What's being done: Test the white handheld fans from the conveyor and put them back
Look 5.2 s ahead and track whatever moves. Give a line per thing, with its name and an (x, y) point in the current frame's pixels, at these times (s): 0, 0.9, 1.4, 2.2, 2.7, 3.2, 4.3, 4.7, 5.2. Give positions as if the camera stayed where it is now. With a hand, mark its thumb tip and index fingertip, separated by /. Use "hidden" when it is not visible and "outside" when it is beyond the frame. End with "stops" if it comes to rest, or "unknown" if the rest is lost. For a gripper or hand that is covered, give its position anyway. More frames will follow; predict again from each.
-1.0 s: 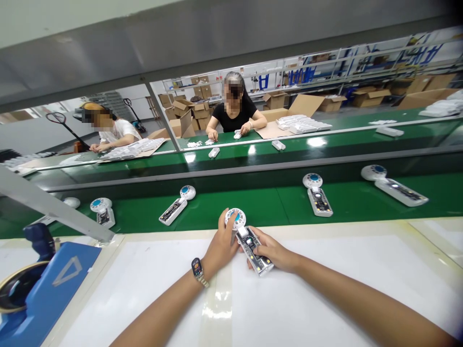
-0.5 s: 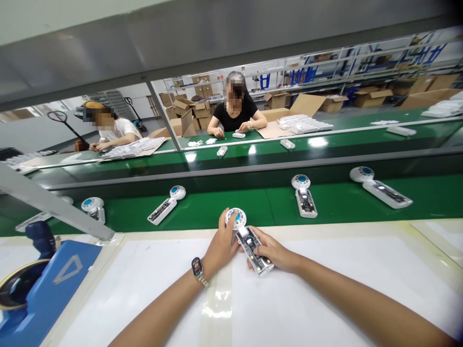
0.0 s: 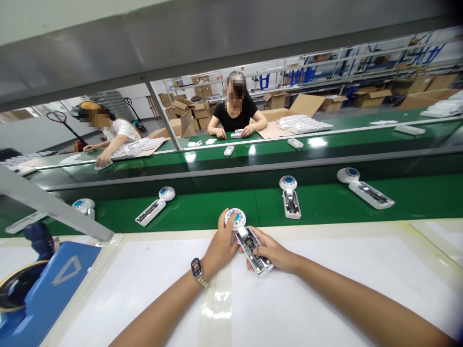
white handheld fan: (248, 242) (287, 198) (275, 202) (235, 203) stops
white handheld fan: (290, 198) (290, 198) (290, 198) (290, 198) (222, 201) (214, 203) (205, 207) (226, 232) (228, 229)
white handheld fan: (366, 190) (366, 190) (366, 190) (366, 190) (289, 193) (279, 194) (281, 194) (266, 218) (262, 223)
left hand: (237, 237)/(237, 213) (233, 233)/(228, 208) (232, 234)/(228, 209) (227, 227)/(219, 210) (220, 218)/(216, 212) (216, 213)/(208, 209) (219, 216)/(215, 209) (231, 221)/(230, 220) (231, 233)/(233, 222)
right hand: (252, 253)/(244, 234) (287, 200)/(292, 190) (281, 206)/(277, 198) (284, 205)/(281, 197) (301, 193)/(300, 198) (282, 201)/(286, 198) (276, 210)/(276, 202) (262, 223)/(264, 204) (263, 223)/(261, 211)

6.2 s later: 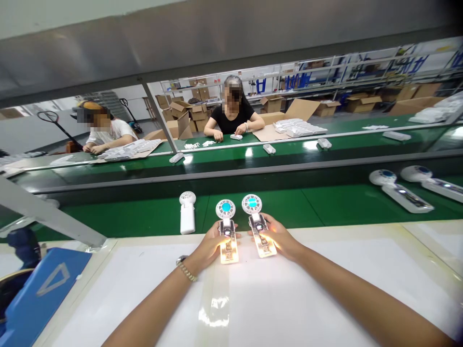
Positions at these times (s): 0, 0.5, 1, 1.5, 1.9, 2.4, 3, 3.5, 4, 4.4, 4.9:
white handheld fan: (228, 232) (228, 232) (228, 233) (229, 233) (229, 233) (229, 233) (229, 234) (229, 233) (225, 245) (221, 252) (208, 217)
white handheld fan: (259, 227) (260, 226) (260, 228) (260, 228) (259, 228) (259, 228) (259, 227) (260, 228) (271, 238) (279, 241) (295, 204)
left hand: (232, 238)/(231, 225) (234, 238)/(232, 225) (233, 238)/(232, 225) (234, 238)/(232, 225) (235, 242)/(232, 224) (234, 241)/(231, 225) (233, 241)/(232, 225) (235, 243)/(234, 225) (224, 223)/(235, 233) (218, 219)/(233, 238) (210, 213)/(201, 201)
right hand: (258, 231)/(256, 216) (259, 231)/(258, 216) (259, 231)/(258, 217) (259, 233)/(257, 216) (258, 235)/(257, 215) (259, 236)/(257, 215) (259, 236)/(257, 215) (259, 236)/(257, 215) (270, 212)/(259, 225) (278, 206)/(263, 224) (286, 201)/(292, 193)

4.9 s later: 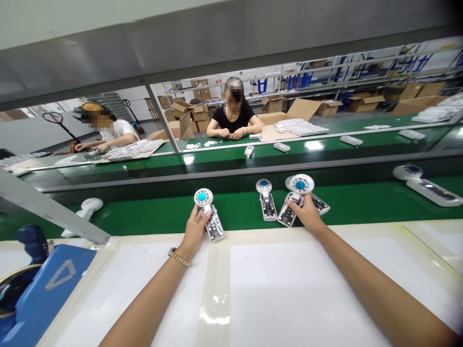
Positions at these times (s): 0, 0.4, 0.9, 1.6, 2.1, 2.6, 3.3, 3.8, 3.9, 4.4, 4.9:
white handheld fan: (210, 215) (224, 211) (207, 204) (49, 217) stops
white handheld fan: (294, 200) (274, 201) (186, 208) stops
white handheld fan: (266, 200) (266, 200) (266, 200) (266, 200) (215, 204) (205, 204) (170, 201) (228, 207) (231, 211) (216, 228) (222, 230)
white handheld fan: (314, 199) (314, 199) (284, 195) (275, 196) (277, 197) (277, 199) (281, 202) (273, 208) (271, 211) (264, 224) (262, 225)
left hand: (212, 212)/(203, 200) (229, 233)/(222, 207) (209, 219)/(206, 206) (215, 220)/(212, 209) (214, 217)/(210, 214) (207, 216)/(195, 211) (175, 210)/(178, 207) (227, 229)/(227, 220) (231, 238)/(231, 221) (224, 228)/(222, 219) (229, 237)/(227, 224)
right hand: (286, 200)/(293, 193) (279, 208)/(276, 200) (291, 202)/(291, 193) (288, 198)/(283, 201) (278, 217)/(273, 200) (278, 215)/(274, 201) (279, 210)/(278, 202) (273, 208)/(271, 198) (270, 213)/(268, 201) (264, 227)/(260, 214) (262, 228)/(259, 216)

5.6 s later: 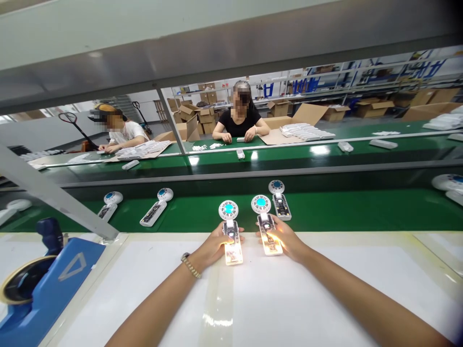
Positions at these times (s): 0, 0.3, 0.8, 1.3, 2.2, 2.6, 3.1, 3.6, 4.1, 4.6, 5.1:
white handheld fan: (231, 233) (230, 233) (230, 234) (231, 234) (233, 234) (233, 235) (229, 245) (231, 209) (220, 208) stops
white handheld fan: (267, 226) (265, 228) (265, 230) (266, 228) (266, 227) (267, 229) (289, 231) (296, 202) (291, 209) stops
white handheld fan: (279, 200) (279, 200) (279, 200) (279, 200) (279, 200) (279, 200) (279, 200) (279, 200) (190, 203) (189, 200) (216, 236)
white handheld fan: (450, 189) (450, 189) (450, 189) (450, 189) (450, 189) (450, 189) (450, 189) (450, 189) (368, 201) (413, 200) hidden
left hand: (235, 240)/(235, 226) (236, 239)/(235, 224) (235, 240)/(235, 225) (237, 243)/(236, 227) (238, 242)/(237, 225) (237, 235)/(237, 227) (226, 218)/(234, 230) (230, 199)/(227, 200) (187, 201)/(181, 206) (188, 200)/(193, 203) (223, 238)/(221, 224)
right hand: (265, 229)/(264, 217) (265, 229)/(263, 218) (266, 230)/(264, 215) (266, 233)/(264, 214) (266, 234)/(264, 215) (267, 230)/(262, 219) (285, 205)/(276, 219) (294, 201)/(298, 197) (343, 200)/(348, 202) (325, 200)/(323, 201) (300, 215)/(297, 207)

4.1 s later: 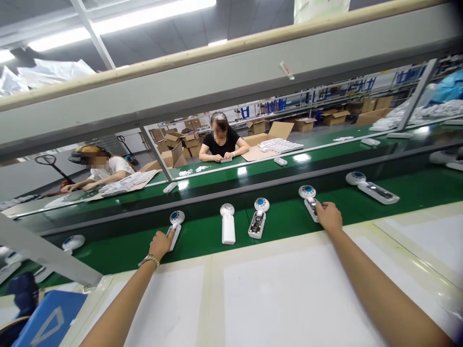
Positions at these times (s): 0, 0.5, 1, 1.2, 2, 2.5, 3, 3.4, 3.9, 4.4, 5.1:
white handheld fan: (174, 230) (170, 228) (184, 256) (172, 261) (169, 261) (176, 258) (183, 259) stops
white handheld fan: (312, 204) (306, 203) (262, 226) (253, 233) (252, 234) (256, 233) (259, 233) (261, 233) (263, 232) (266, 232) (270, 232)
left hand: (175, 229)/(170, 235) (177, 228)/(181, 230) (211, 261)/(209, 247) (209, 262)/(207, 246) (210, 262)/(209, 249) (210, 265)/(209, 248) (212, 269)/(210, 249) (212, 268)/(210, 250) (212, 268)/(211, 250) (212, 269)/(210, 250) (207, 256)/(212, 249)
right hand: (316, 204)/(321, 205) (299, 207)/(299, 207) (278, 224)/(276, 217) (277, 232)/(273, 221) (277, 233)/(273, 222) (277, 233)/(275, 222) (278, 236)/(274, 221) (277, 235)/(275, 221) (277, 235)/(275, 220) (277, 235)/(275, 221) (280, 226)/(274, 224)

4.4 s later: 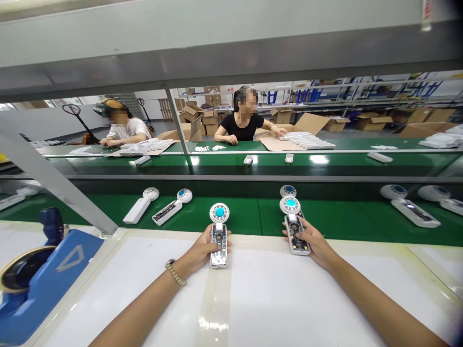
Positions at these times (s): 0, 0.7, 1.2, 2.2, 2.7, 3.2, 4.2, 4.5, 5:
white handheld fan: (218, 236) (218, 239) (211, 251) (212, 205) (128, 227) stops
white handheld fan: (295, 227) (299, 227) (310, 242) (274, 213) stops
white handheld fan: (289, 194) (289, 194) (289, 194) (289, 194) (231, 207) (200, 229) (203, 233) stops
white handheld fan: (409, 206) (409, 206) (409, 206) (357, 203) (340, 209) (318, 216) (281, 228) (284, 234) (284, 237)
left hand: (223, 247)/(223, 229) (221, 234)/(225, 228) (212, 224)/(222, 237) (224, 198)/(221, 202) (240, 211)/(230, 207) (206, 218)/(204, 218) (209, 235)/(206, 225) stops
right hand: (295, 231)/(293, 216) (302, 223)/(293, 219) (318, 214)/(295, 224) (346, 211)/(352, 205) unknown

